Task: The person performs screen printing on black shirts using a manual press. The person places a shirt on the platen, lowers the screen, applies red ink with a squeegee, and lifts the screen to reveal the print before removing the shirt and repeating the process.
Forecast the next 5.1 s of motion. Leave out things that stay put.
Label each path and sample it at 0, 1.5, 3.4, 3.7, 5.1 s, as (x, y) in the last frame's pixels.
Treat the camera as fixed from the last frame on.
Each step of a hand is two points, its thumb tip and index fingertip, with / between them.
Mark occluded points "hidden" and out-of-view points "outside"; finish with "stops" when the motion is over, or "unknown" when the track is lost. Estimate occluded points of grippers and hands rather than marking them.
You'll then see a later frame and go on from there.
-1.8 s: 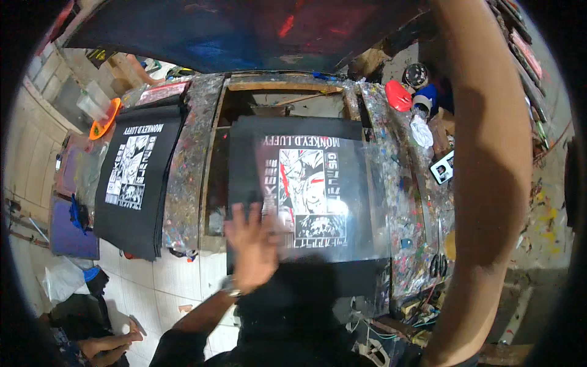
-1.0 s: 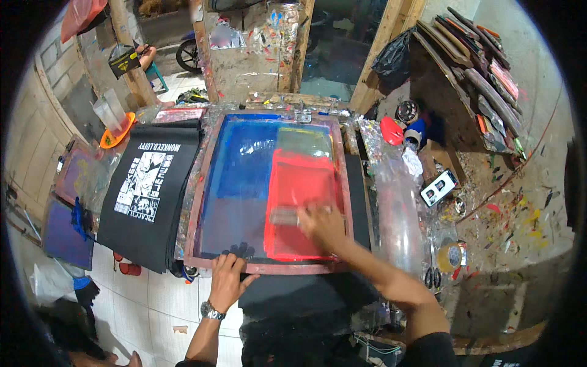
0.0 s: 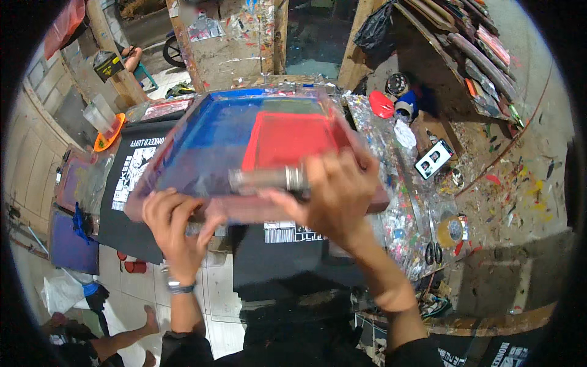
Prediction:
wooden screen printing frame: (261, 147) (230, 49) hidden (248, 55) (252, 174)
squeegee: (280, 179) hidden hidden hidden (281, 239)
clear plastic sheet: hidden (329, 183) (300, 199) (311, 199) (354, 186)
black printed shirt: hidden (278, 199) (288, 192) (280, 266) (280, 266)
left hand: (234, 230)/(216, 221) (327, 259)/(340, 242) (256, 252)/(250, 220) (277, 239)/(273, 219) (241, 263)/(227, 254)
right hand: (270, 195)/(307, 168) outside unknown

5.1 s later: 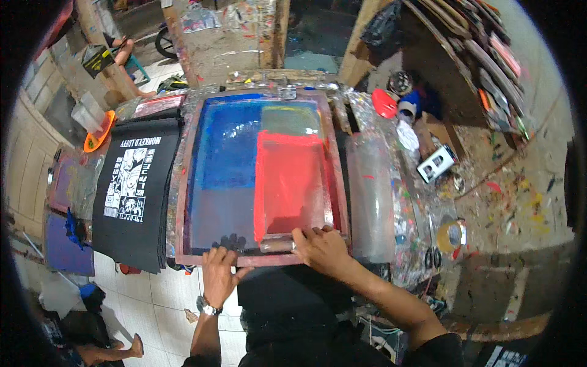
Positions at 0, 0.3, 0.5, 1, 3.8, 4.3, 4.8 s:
wooden screen printing frame: (261, 174) (259, 166) (227, 147) (247, 52) hidden hidden hidden
squeegee: (292, 245) (295, 220) (287, 127) hidden hidden hidden hidden
clear plastic sheet: (371, 197) (371, 197) (371, 197) (371, 197) (371, 197) (371, 197) (321, 199)
black printed shirt: (298, 280) (298, 280) (298, 280) (295, 207) hidden hidden hidden
black printed shirt: hidden hidden hidden hidden (301, 199) (301, 200) (298, 280)
left hand: (250, 268)/(234, 259) (232, 250)/(209, 235) (294, 246)/(274, 223) (243, 135)/(242, 127) (256, 245)/(250, 211) (255, 246)/(247, 209) (271, 241)/(264, 219)
right hand: (293, 239)/(300, 226) (284, 239)/(317, 221) (271, 151)/(328, 120) outside unknown

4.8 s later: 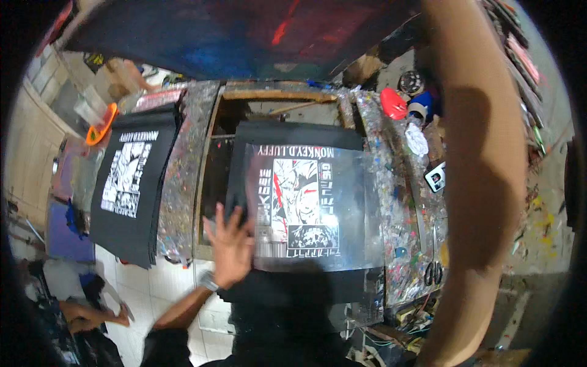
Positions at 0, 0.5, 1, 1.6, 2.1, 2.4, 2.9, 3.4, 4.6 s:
wooden screen printing frame: hidden (273, 155) (266, 175) (267, 176) (252, 176) (258, 172) (268, 183) (272, 181) (265, 40)
squeegee: hidden (267, 202) (285, 255) (285, 255) (274, 223) (285, 162) (283, 142) (281, 252) hidden
clear plastic sheet: (314, 206) (381, 204) stops
black printed shirt: (298, 206) (298, 206) (298, 206) (298, 206) (298, 206) (298, 206) (298, 206) (298, 206) (268, 191)
left hand: (260, 247)/(255, 222) (183, 221)/(179, 204) (225, 265)/(217, 251) (223, 271)/(216, 254) (235, 268)/(224, 257) (239, 270)/(228, 260) (228, 277)/(219, 265) (225, 269)/(209, 257) (181, 129)/(176, 126)

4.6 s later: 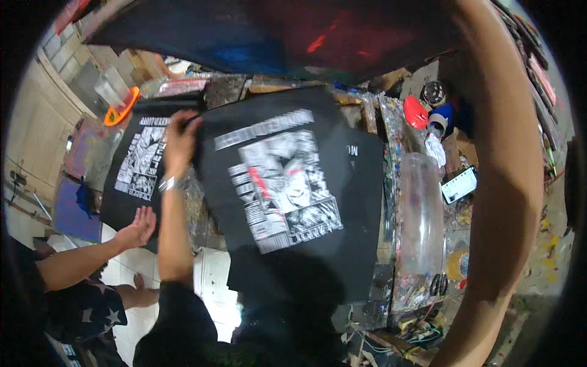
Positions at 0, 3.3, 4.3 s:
wooden screen printing frame: (284, 35) hidden (273, 168)
clear plastic sheet: (420, 213) (329, 208) (410, 201)
left hand: (197, 120)/(192, 117) (305, 268)/(290, 224) (253, 266)/(238, 257)

